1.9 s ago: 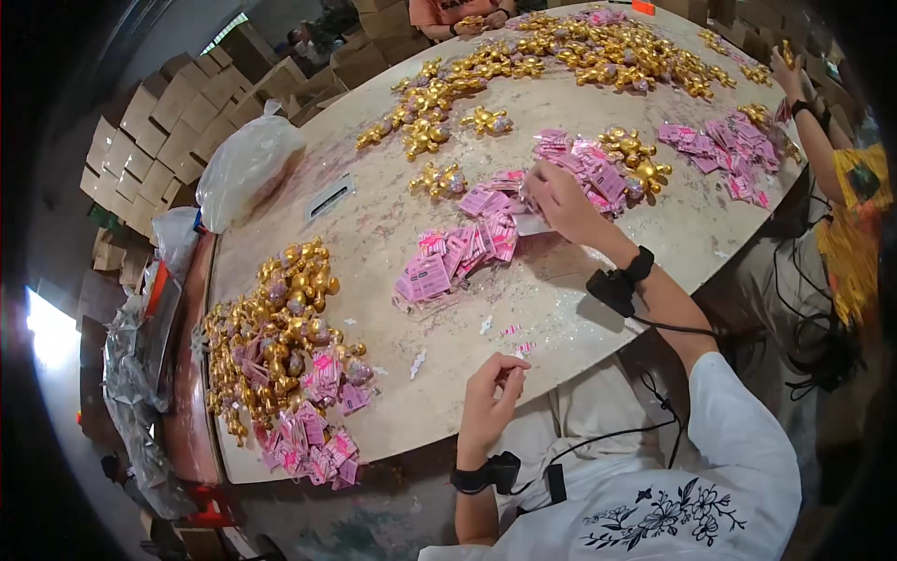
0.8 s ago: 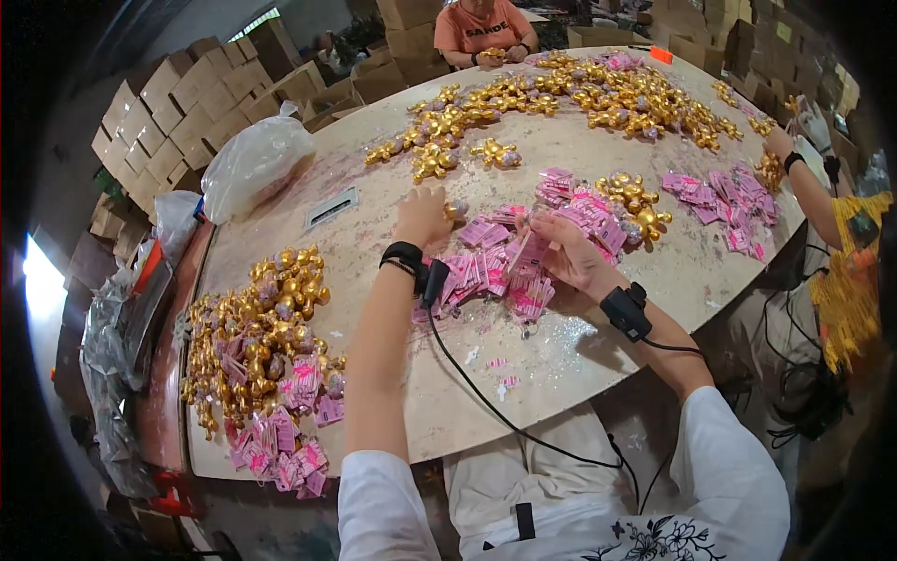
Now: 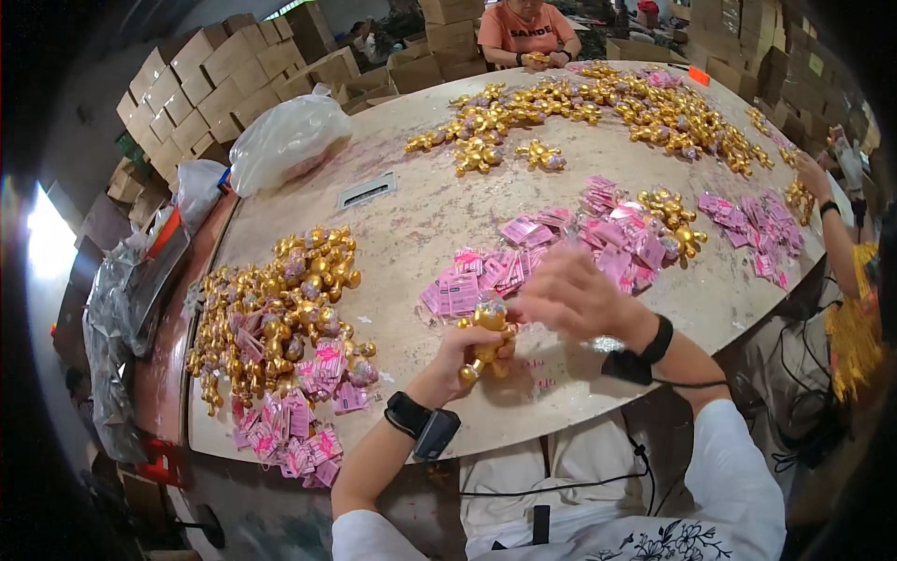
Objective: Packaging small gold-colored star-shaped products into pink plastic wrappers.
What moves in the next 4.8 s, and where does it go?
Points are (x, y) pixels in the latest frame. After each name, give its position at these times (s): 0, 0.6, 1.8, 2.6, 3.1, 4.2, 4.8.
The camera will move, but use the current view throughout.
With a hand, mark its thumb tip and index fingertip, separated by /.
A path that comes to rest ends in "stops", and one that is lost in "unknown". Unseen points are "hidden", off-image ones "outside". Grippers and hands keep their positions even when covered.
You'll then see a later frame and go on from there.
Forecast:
gold bear toy with glittery clear head: (486, 341) (504, 326) (527, 330) (529, 328) (507, 335) (492, 341) (494, 339)
pink tag with keychain clasp: (560, 287) (552, 313) (563, 311) (568, 322) (538, 335) (532, 335) (537, 347)
left hand: (494, 335)/(517, 321) (515, 330)/(498, 280) (527, 342)/(515, 311) (526, 344)/(518, 306) (507, 349)/(503, 310) (508, 338)/(503, 325) (514, 344)/(498, 323)
right hand: (537, 312)/(521, 303) (538, 304)/(533, 294) (553, 293)/(553, 294) (550, 297)/(551, 294) (525, 319)/(516, 311) (519, 329)/(511, 323) (517, 330)/(509, 322)

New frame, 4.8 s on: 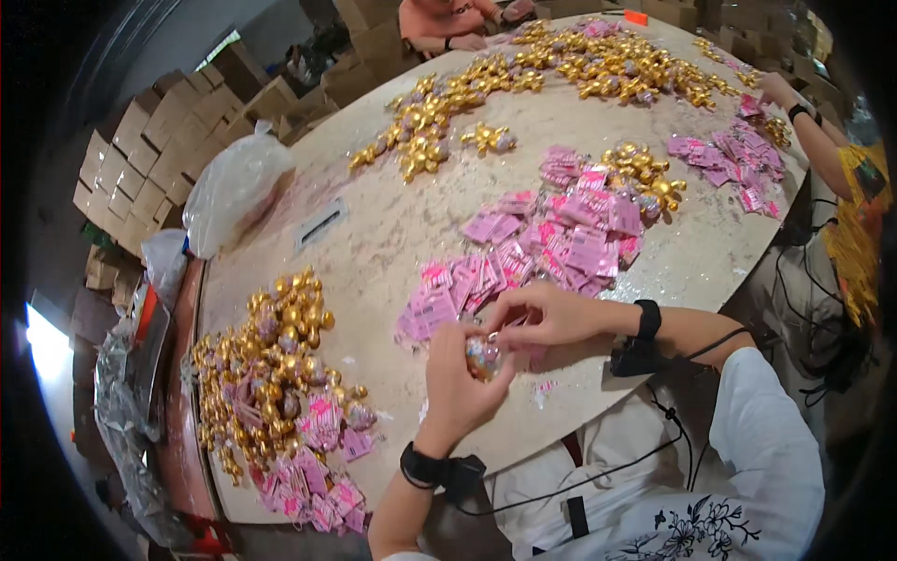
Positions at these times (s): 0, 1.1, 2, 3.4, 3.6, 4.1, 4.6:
left hand: (504, 354)/(482, 336) (491, 347)/(469, 334) (487, 346)/(470, 338) (508, 356)/(487, 336) stops

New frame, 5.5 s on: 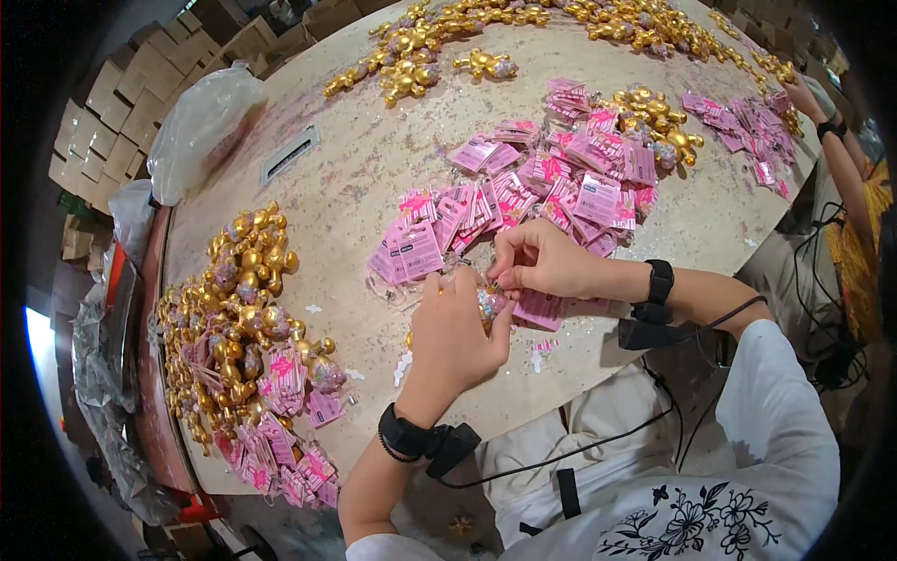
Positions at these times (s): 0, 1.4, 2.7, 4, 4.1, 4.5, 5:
gold bear toy with glittery clear head: (485, 309) (486, 309) (488, 315) (497, 313) (496, 311) (511, 289) (415, 308)
pink tag with keychain clasp: (537, 309) (539, 314) (550, 310) (558, 306) (557, 308) (570, 289) (543, 288)
left hand: (503, 307)/(479, 289) (505, 307)/(478, 287) (514, 318)/(484, 297) (518, 319)/(492, 291) (516, 318)/(489, 292) (530, 302)/(502, 275) (506, 287)/(476, 254)
right hand: (497, 281)/(507, 277) (506, 279)/(509, 279) (499, 296)/(508, 292) (513, 297)/(524, 290) (512, 297)/(523, 292) (534, 273)/(521, 252) (476, 250)/(467, 236)

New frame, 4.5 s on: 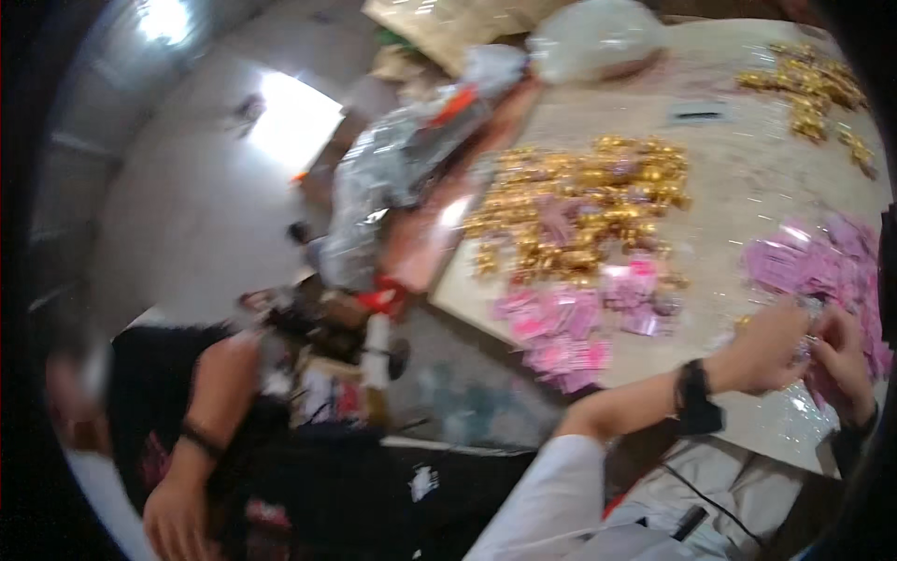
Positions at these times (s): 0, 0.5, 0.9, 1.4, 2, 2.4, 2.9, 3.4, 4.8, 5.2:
gold bear toy with glittery clear head: (802, 345) (736, 304) (750, 305) (755, 304) (788, 313) (793, 326) (793, 328) (792, 330) (774, 339) (782, 343)
pink tag with keychain clasp: (821, 381) (815, 363) (815, 352) (816, 356) (817, 361) (815, 361) (818, 365) (822, 371) (813, 358) (804, 373)
left hand: (803, 365)/(804, 330) (794, 343)/(795, 301) (825, 331)/(821, 302) (804, 319)/(806, 299) (803, 322)/(800, 299) (805, 330)/(803, 310) (808, 328)/(802, 310) (810, 334)/(806, 314) (781, 344)/(785, 321) (792, 347)/(796, 325)
right hand: (815, 349)/(818, 326) (804, 297)/(804, 283) (806, 311)/(808, 291) unknown

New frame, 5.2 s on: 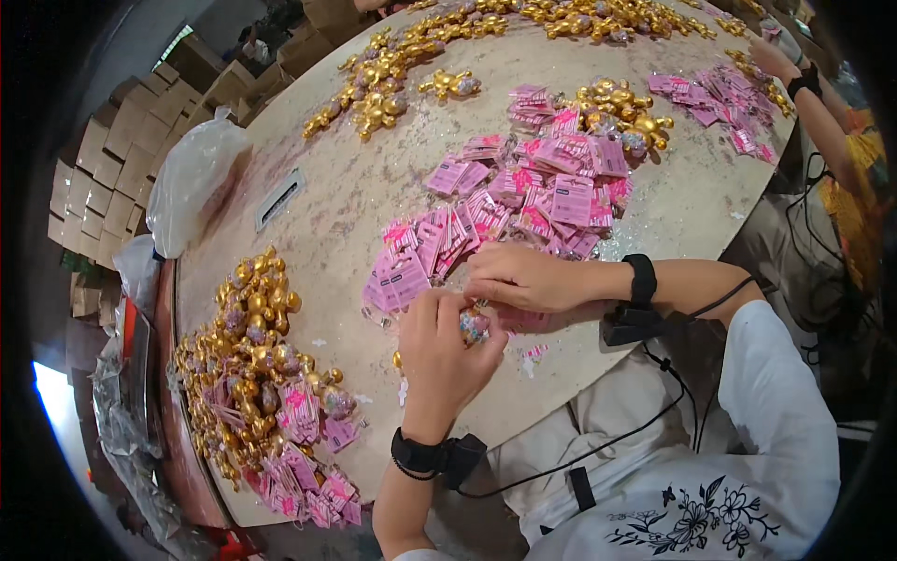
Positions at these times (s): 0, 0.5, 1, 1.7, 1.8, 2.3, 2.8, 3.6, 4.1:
gold bear toy with glittery clear head: (469, 330) (473, 326) (482, 330) (481, 330) (483, 329) (491, 334) (489, 334) (479, 330) (485, 334)
pink tag with keychain clasp: (523, 318) (535, 314) (546, 310) (554, 310) (556, 309) (558, 309) (552, 316) stops
left hand: (486, 317)/(466, 304) (497, 318)/(463, 301) (505, 323)/(469, 307) (510, 328)/(467, 317) (511, 325)/(470, 314) (513, 332)/(472, 320) (511, 332)/(462, 319) (508, 325)/(468, 307) (513, 331)/(471, 315)
right hand: (474, 296)/(472, 297) (472, 289)/(485, 295) (479, 305)/(492, 304) (480, 313)/(496, 308) (481, 311)/(497, 308) (489, 319)/(503, 314) (490, 316)/(504, 311) (480, 300)/(496, 307) (485, 306)/(502, 319)

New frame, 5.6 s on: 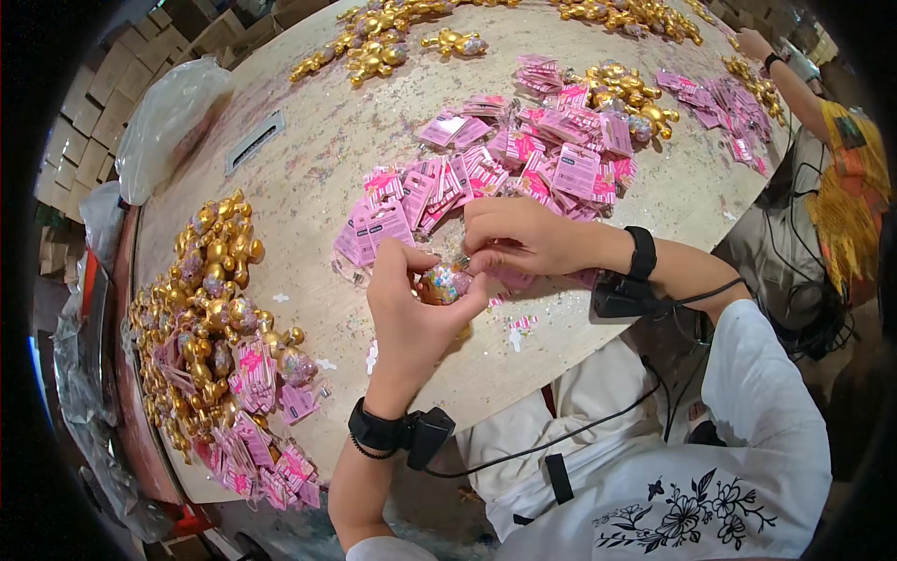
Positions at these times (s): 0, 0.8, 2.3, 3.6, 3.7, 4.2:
gold bear toy with glittery clear head: (442, 286) (451, 290) (446, 301) stops
pink tag with keychain clasp: (513, 278) (524, 302) (532, 282) (531, 296) stops
left hand: (475, 278)/(426, 268) (480, 282)/(434, 271) (470, 276)/(453, 264) (467, 293)/(463, 274) stops
right hand: (475, 272)/(479, 253) (488, 275)/(480, 273) (474, 268)/(478, 274) (469, 285)/(478, 292) stops

